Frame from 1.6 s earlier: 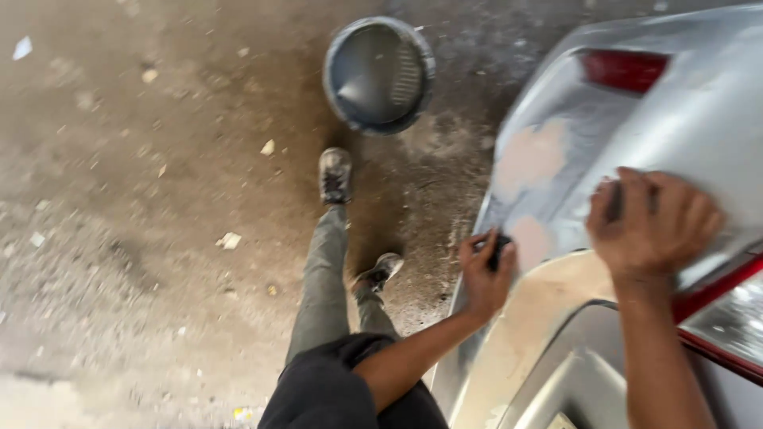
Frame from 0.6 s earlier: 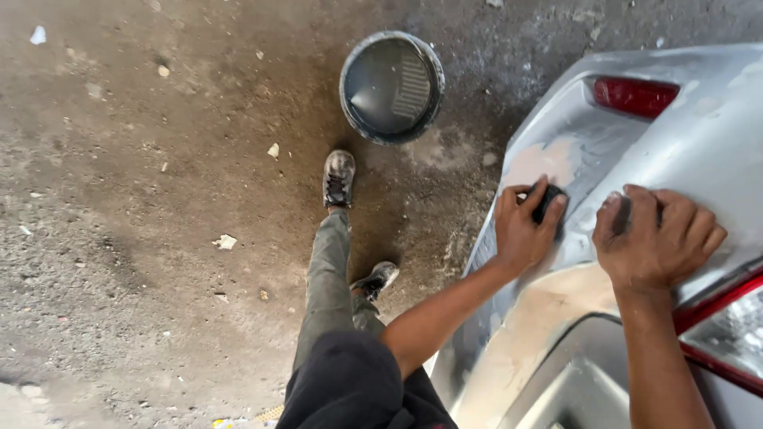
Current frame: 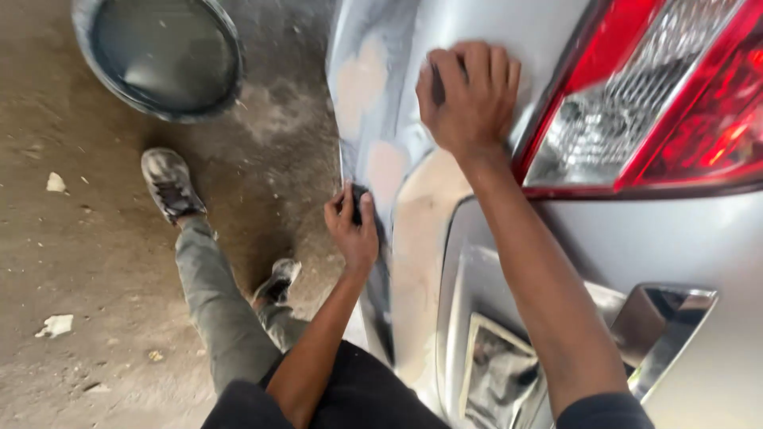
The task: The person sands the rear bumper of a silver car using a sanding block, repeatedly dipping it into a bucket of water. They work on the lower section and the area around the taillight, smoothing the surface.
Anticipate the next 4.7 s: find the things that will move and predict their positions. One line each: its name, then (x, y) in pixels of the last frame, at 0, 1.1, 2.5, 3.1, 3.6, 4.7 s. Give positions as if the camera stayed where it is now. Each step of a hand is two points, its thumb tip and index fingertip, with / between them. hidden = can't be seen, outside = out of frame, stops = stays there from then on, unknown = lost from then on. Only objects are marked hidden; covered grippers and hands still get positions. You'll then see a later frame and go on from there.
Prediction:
black sanding block: (356, 204) (379, 57) (183, 66) (366, 33) (375, 84) (381, 95)
left hand: (367, 199)/(350, 181) (395, 58)/(379, 31) (195, 84)/(168, 53) (381, 40)/(369, 9) (389, 91)/(373, 65) (399, 99)/(384, 75)
right hand: (438, 69)/(441, 59) (435, 50)/(439, 42) (464, 117)/(465, 111) (449, 85)/(454, 83) (427, 63)/(435, 53) outside

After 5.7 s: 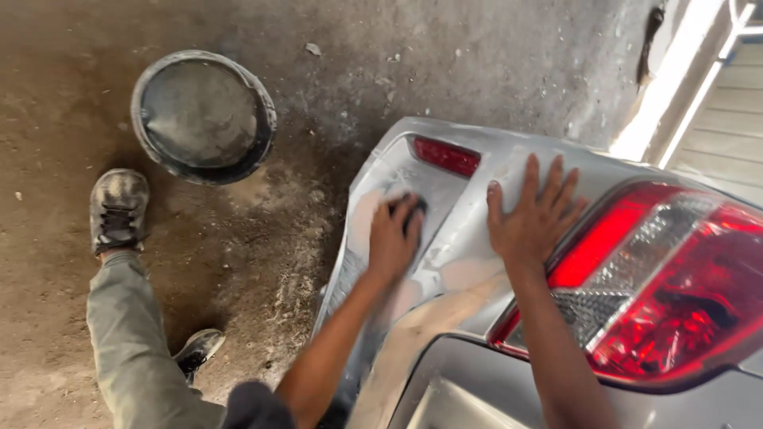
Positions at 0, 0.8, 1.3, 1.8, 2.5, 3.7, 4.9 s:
black sanding block: (408, 211) (403, 240) (398, 178) (415, 210) (416, 197) (410, 239) (406, 196)
left hand: (420, 217)/(414, 197) (416, 243)/(405, 221) (414, 184)/(404, 171) (420, 211)/(413, 190) (421, 203)/(415, 182) (416, 246)/(416, 218) (418, 215)/(414, 192)

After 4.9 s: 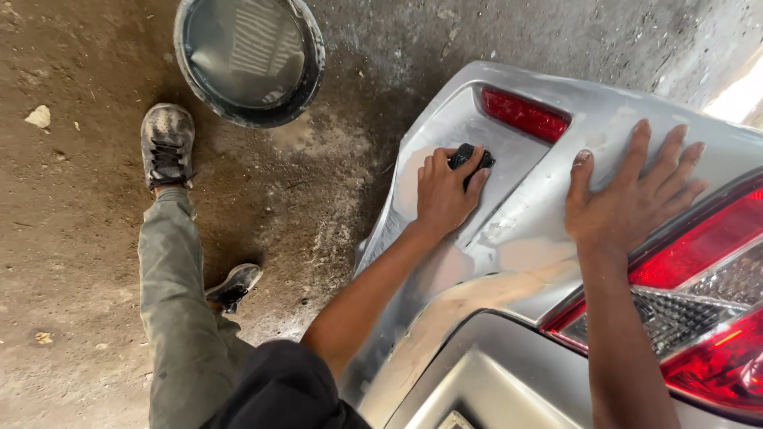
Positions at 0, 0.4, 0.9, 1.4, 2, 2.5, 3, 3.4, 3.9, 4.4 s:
black sanding block: (470, 161) (470, 172) (464, 221) (473, 152) (462, 210) (463, 146) (462, 206) (467, 209) (457, 159) (449, 147)
left hand: (482, 184)/(480, 157) (480, 187)/(460, 155) (468, 238)/(459, 199) (478, 175)/(474, 143) (471, 228)/(468, 191) (473, 162)/(467, 133) (468, 211)/(463, 178) (473, 210)/(471, 176) (467, 166)/(458, 143) (457, 155)/(445, 134)

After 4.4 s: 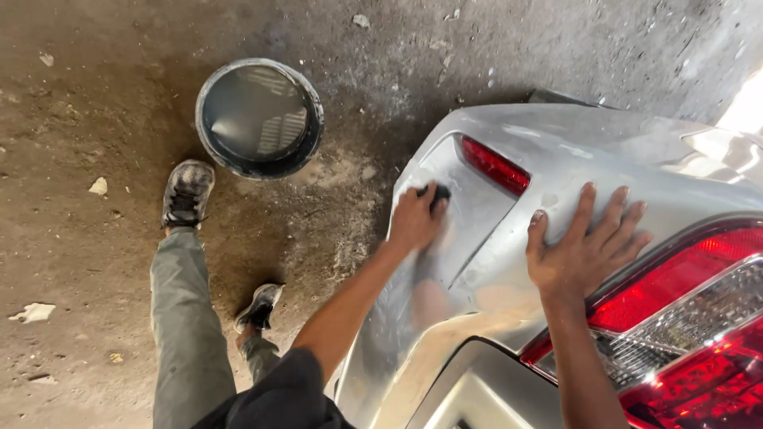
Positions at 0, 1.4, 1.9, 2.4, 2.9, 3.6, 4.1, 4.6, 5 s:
black sanding block: (435, 195) (330, 153) (259, 134) (323, 161) (451, 226) (448, 235) (451, 205) (529, 162) (572, 101)
gray sandpaper sheet: hidden hidden hidden hidden hidden hidden (452, 202) (532, 159) (577, 85)
left hand: (442, 204)/(431, 182) (348, 129)/(356, 124) (282, 139)/(284, 123) (341, 133)/(342, 146) (457, 244)/(454, 217) (454, 241)/(450, 217) (466, 166)/(476, 170) (560, 121)/(551, 156) (612, 79)/(580, 63)

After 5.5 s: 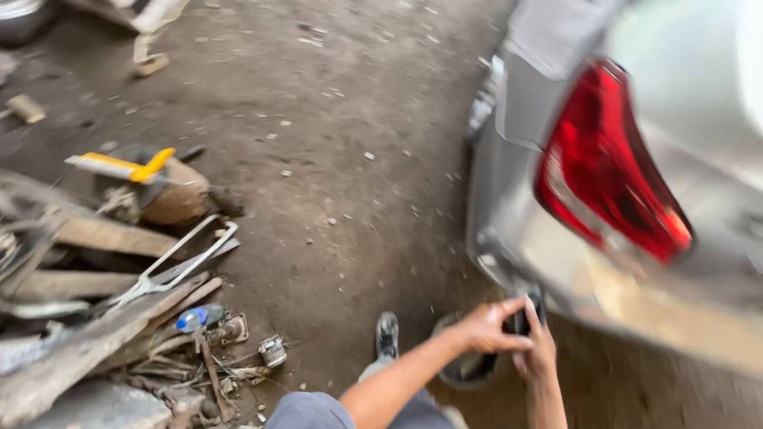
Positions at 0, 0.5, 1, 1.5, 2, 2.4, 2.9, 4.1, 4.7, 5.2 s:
black sanding block: (522, 315) (596, 402) outside (484, 358) (496, 337) (538, 321) (540, 299) (559, 304) (547, 298) (540, 286)
gray sandpaper sheet: (519, 312) (549, 373) (564, 425) (500, 335) (504, 335) (544, 320) (544, 298) (563, 304) (551, 299) (543, 285)
left hand: (529, 347)/(527, 299) (543, 376)/(548, 359) outside (492, 335)/(502, 307) (501, 320)/(506, 321) (547, 299)/(562, 298) (630, 337)/(668, 339) (626, 342)/(663, 346) stops
right hand: (532, 311)/(521, 308) (587, 419)/(603, 401) outside/(578, 427) (525, 361)/(504, 334) (518, 351)/(519, 346) (546, 330)/(545, 327) (543, 295)/(542, 300) (560, 303)/(560, 307) (547, 294)/(548, 303) (542, 284)/(543, 291)

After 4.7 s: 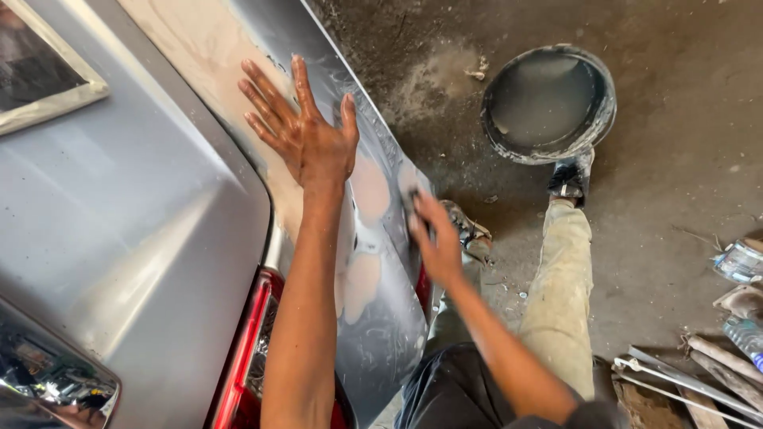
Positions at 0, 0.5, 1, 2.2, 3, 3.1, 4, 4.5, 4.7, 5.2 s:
black sanding block: (418, 212) (421, 257) (408, 209) (414, 163) (419, 201) (417, 245) (412, 178) (418, 165) (505, 121) (562, 102)
gray sandpaper sheet: (414, 205) (416, 254) (403, 204) (408, 156) (413, 192) (414, 242) (406, 172) (411, 158) (500, 117) (559, 99)
right hand: (415, 223)/(420, 199) (418, 258)/(420, 238) (407, 221)/(407, 199) (413, 160)/(414, 143) (412, 207)/(414, 182) (417, 251)/(419, 226) (411, 194)/(412, 172) (420, 167)/(416, 147) (500, 127)/(503, 113) (548, 106)/(569, 92)

